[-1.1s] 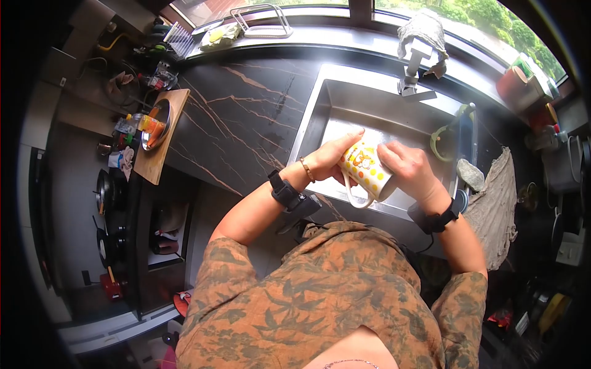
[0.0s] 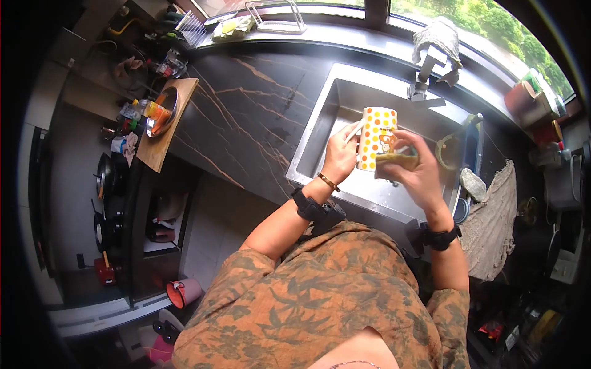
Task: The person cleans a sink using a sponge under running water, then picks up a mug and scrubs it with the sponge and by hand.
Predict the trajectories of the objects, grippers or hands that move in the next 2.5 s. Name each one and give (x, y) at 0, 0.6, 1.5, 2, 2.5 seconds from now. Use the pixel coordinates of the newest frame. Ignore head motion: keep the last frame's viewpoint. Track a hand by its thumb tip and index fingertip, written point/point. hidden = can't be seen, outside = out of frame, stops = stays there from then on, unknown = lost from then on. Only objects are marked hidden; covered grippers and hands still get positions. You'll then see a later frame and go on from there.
white mug with orange and yellow dots: (378, 138) (375, 148) (377, 140) (386, 152) (374, 148)
yellow-green sponge: (395, 161) (390, 155) (383, 146) (407, 131) (385, 153)
left hand: (355, 138)/(363, 124) (363, 144)/(372, 127) (360, 135)/(367, 126) (363, 142)/(372, 132) (366, 150)/(370, 140)
right hand: (384, 164)/(398, 133) (382, 138)/(385, 112) (385, 137)/(398, 115) (407, 118)/(412, 110) (389, 137)/(403, 115)

